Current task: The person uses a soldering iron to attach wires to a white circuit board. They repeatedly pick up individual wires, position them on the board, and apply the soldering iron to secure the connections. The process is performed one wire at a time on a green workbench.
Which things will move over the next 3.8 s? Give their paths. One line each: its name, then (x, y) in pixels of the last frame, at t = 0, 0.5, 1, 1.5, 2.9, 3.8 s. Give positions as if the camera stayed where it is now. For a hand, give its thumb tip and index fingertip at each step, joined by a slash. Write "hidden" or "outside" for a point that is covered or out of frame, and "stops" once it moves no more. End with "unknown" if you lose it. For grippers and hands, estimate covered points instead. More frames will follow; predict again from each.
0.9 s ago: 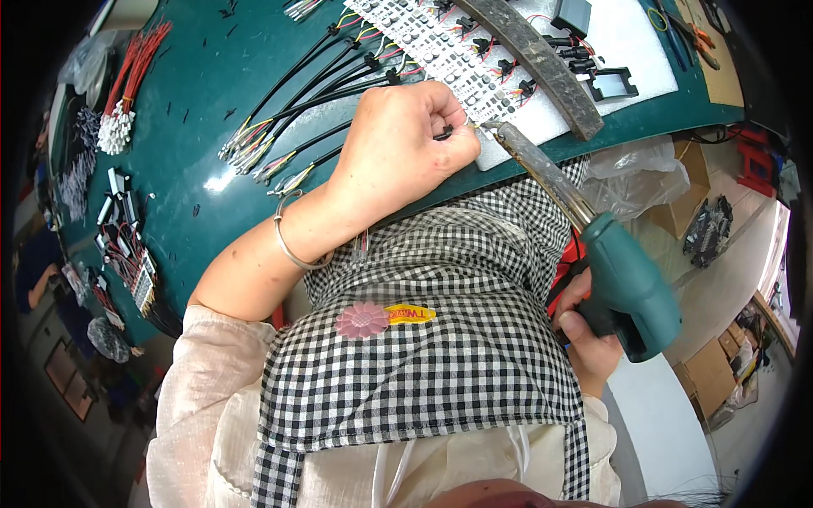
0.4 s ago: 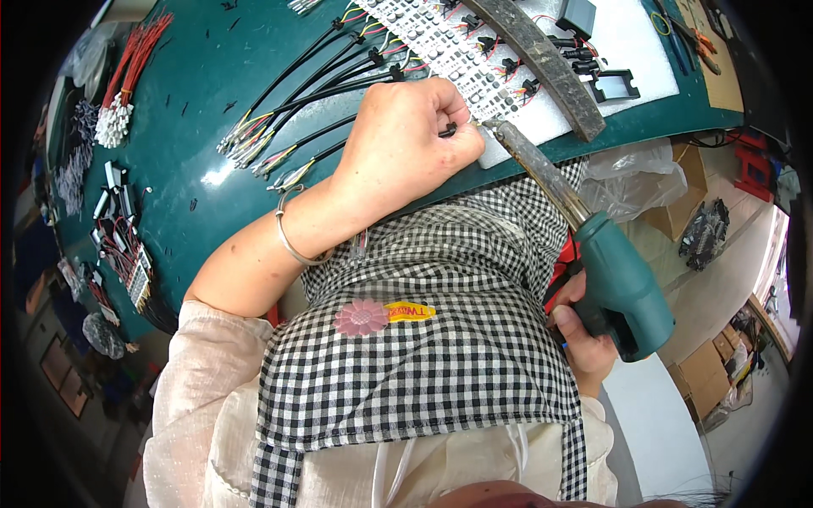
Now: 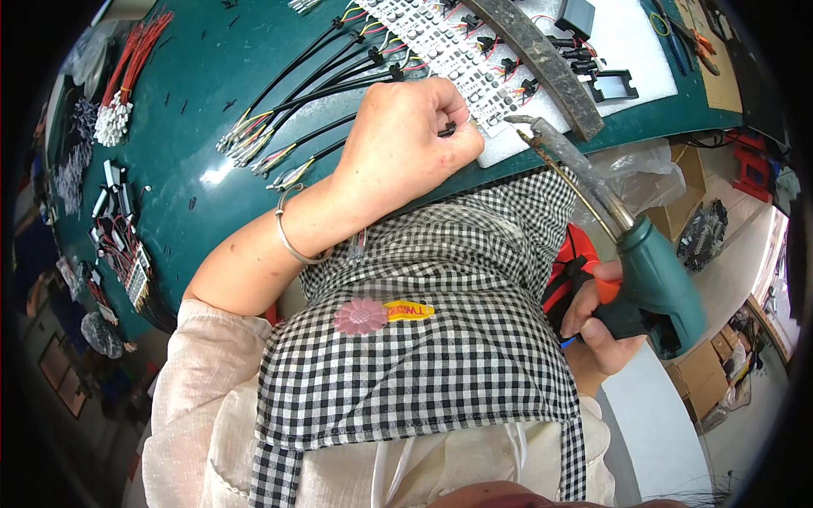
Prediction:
green soldering gun: (644, 258) (603, 258) (644, 262) (641, 264) (603, 245) (676, 251)
left hand: (464, 124)/(453, 125) (466, 123)/(453, 128) (470, 124)/(455, 129) (461, 135)/(449, 129) (467, 137)/(458, 130) (463, 141)/(456, 131)
right hand: (589, 321)/(605, 258) (543, 307)/(571, 275) (589, 322)/(606, 256) (592, 329)/(604, 264) (556, 303)/(572, 262) (641, 322)/(638, 236)

